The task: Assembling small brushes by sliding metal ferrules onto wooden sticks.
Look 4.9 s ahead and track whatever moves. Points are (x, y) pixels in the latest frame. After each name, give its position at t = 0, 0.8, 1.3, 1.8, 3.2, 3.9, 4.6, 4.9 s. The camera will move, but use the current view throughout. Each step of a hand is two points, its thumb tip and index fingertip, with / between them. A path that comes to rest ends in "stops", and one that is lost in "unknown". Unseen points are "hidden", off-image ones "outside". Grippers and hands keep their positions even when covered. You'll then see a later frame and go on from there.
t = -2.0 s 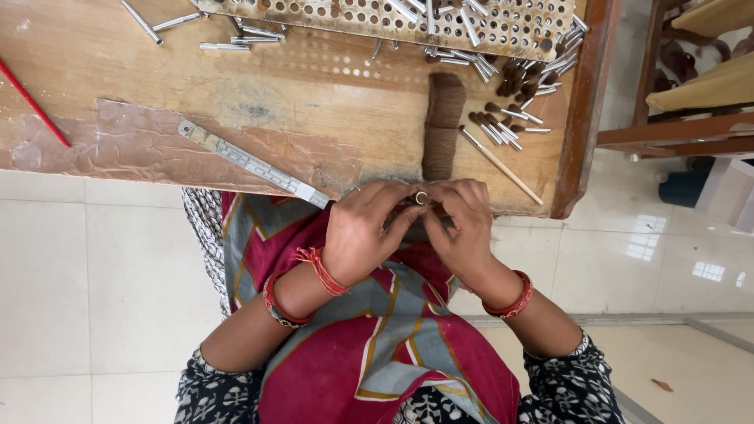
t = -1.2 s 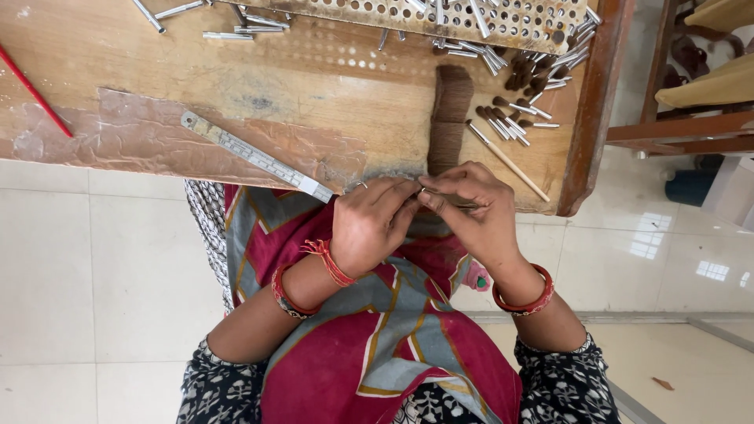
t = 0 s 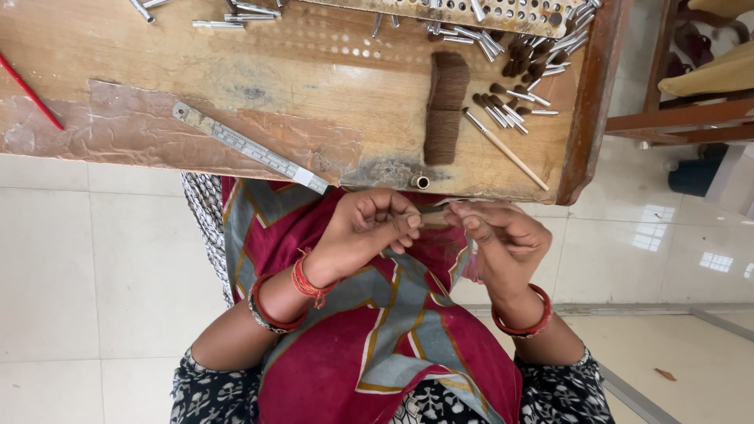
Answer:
tuft of brown bristles: (434, 218) (412, 230) hidden hidden (427, 234) hidden hidden (438, 227)
left hand: (413, 223)/(415, 224) (410, 236)/(411, 238) (165, 8)/(160, 6) outside (405, 224)/(408, 221) (404, 221)/(403, 216) (406, 224)/(406, 218) (403, 225)/(399, 216)
right hand: (467, 223)/(463, 214) (430, 238)/(421, 227) (441, 227)/(438, 218) (441, 227)/(439, 219) (432, 239)/(435, 231) (428, 239)/(426, 219) (440, 241)/(438, 222) (428, 249)/(445, 218)

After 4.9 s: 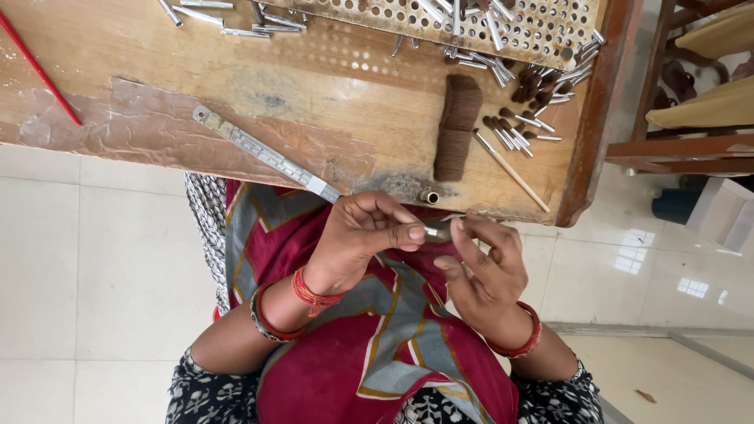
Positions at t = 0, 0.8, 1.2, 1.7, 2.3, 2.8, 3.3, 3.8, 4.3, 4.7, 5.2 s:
tuft of brown bristles: (444, 233) (449, 229) (441, 215) (430, 198) (417, 178) (444, 214) (412, 211) (381, 208) (350, 205) (333, 201) (345, 205)
silver metal ferrule: (429, 231) (426, 220) (405, 181) (414, 187) (416, 186) (439, 219) (439, 226) (425, 225) (361, 214) (343, 206) (355, 212)
wooden stick with brush tip: (512, 172) (512, 172) (499, 196) (463, 224) (506, 191) (519, 176) stops
left hand: (410, 230)/(406, 221) (422, 229)/(425, 214) (403, 188)/(405, 176) (409, 195)/(407, 181) (410, 198)/(413, 182) (430, 232)/(429, 220) (435, 239)/(435, 225) (421, 255)/(422, 241) (314, 210)/(311, 188) (294, 207)/(303, 181) (317, 205)/(308, 181)
right hand: (434, 254)/(452, 224) (444, 227)/(455, 207) (498, 198)/(502, 185) (465, 233)/(467, 220) (503, 199)/(504, 181) (443, 228)/(445, 215) (450, 224)/(451, 218) (427, 237)/(434, 232) (370, 225)/(365, 209) (354, 217)/(346, 200) (367, 223)/(363, 207)

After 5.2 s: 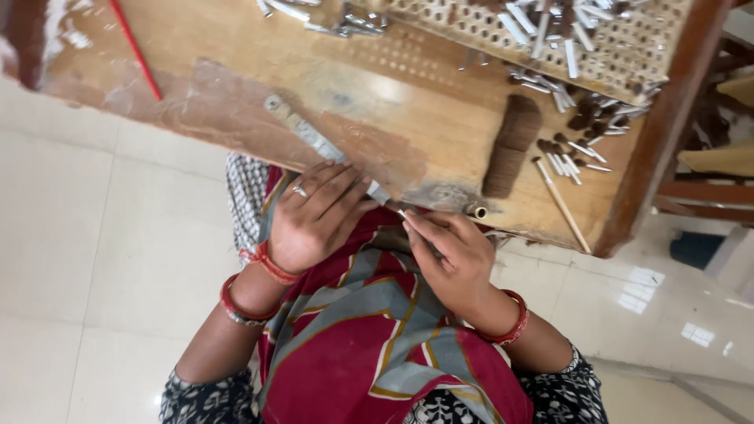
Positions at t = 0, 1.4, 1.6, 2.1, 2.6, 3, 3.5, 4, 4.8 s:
tuft of brown bristles: hidden (501, 204) (501, 208) (495, 214) (488, 234) (482, 249) (481, 253) (491, 222) (487, 218)
left hand: (367, 203)/(364, 179) (492, 189)/(497, 176) (491, 194)/(498, 177) (515, 184)/(510, 167) (471, 242)/(472, 221) (472, 250)/(472, 247) (471, 254)/(473, 255) (470, 217)/(481, 202) (468, 223)/(484, 189)
right hand: (412, 227)/(413, 210) (502, 219)/(504, 207) (501, 219)/(503, 213) (498, 229)/(495, 214) (492, 241)/(495, 235) (484, 256)/(488, 246) (486, 260)/(493, 248) (497, 224)/(499, 214) (483, 241)/(499, 211)

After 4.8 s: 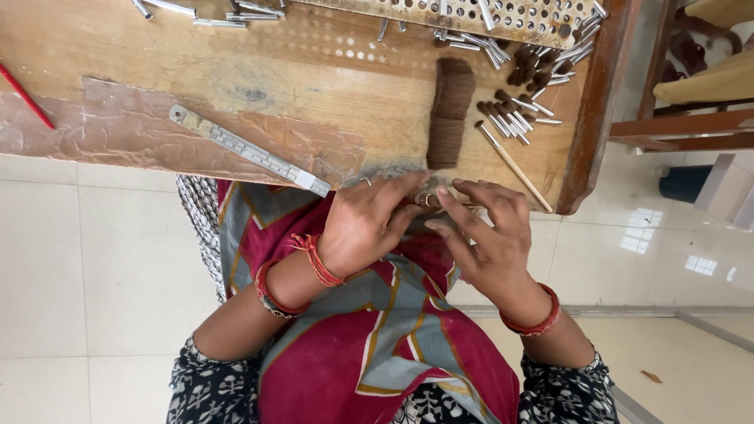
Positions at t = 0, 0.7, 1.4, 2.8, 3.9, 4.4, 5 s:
small brass shaping cup: (429, 200) (425, 187) stops
tuft of brown bristles: (431, 199) (425, 186) (422, 188) (430, 226) (413, 238) hidden hidden
silver metal ferrule: (219, 22) (219, 22) (219, 22) (219, 22) (219, 22) (219, 22) (243, 73)
left hand: (416, 207)/(421, 170) (411, 208)/(412, 164) (423, 207)/(414, 176) (419, 230)/(430, 228) (411, 240)/(410, 243) (286, 103)/(285, 97) (237, 86)/(223, 62)
right hand: (434, 223)/(440, 190) (426, 197)/(430, 178) (429, 202)/(428, 180) (444, 229)/(441, 222) (424, 248)/(418, 230) (433, 236)/(430, 226) (434, 232)/(430, 222)

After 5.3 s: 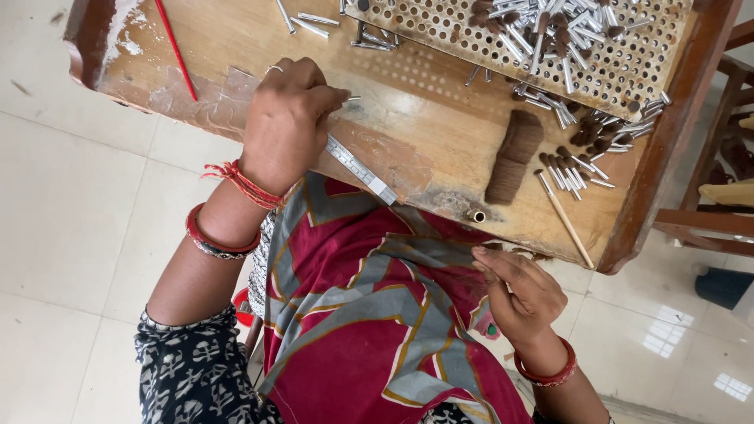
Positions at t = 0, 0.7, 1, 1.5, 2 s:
silver metal ferrule: (348, 99) (365, 113) stops
silver metal ferrule: (472, 75) (484, 170) (490, 214) (500, 295) (479, 252)
left hand: (331, 106)/(342, 93) (469, 112)/(487, 89) (460, 111)/(468, 104) (482, 298)/(479, 287) (463, 237)/(463, 231)
right hand: (483, 260)/(483, 250) (493, 261)/(495, 252) (497, 261)/(499, 253) (512, 248)/(515, 238) (497, 263)/(501, 254)

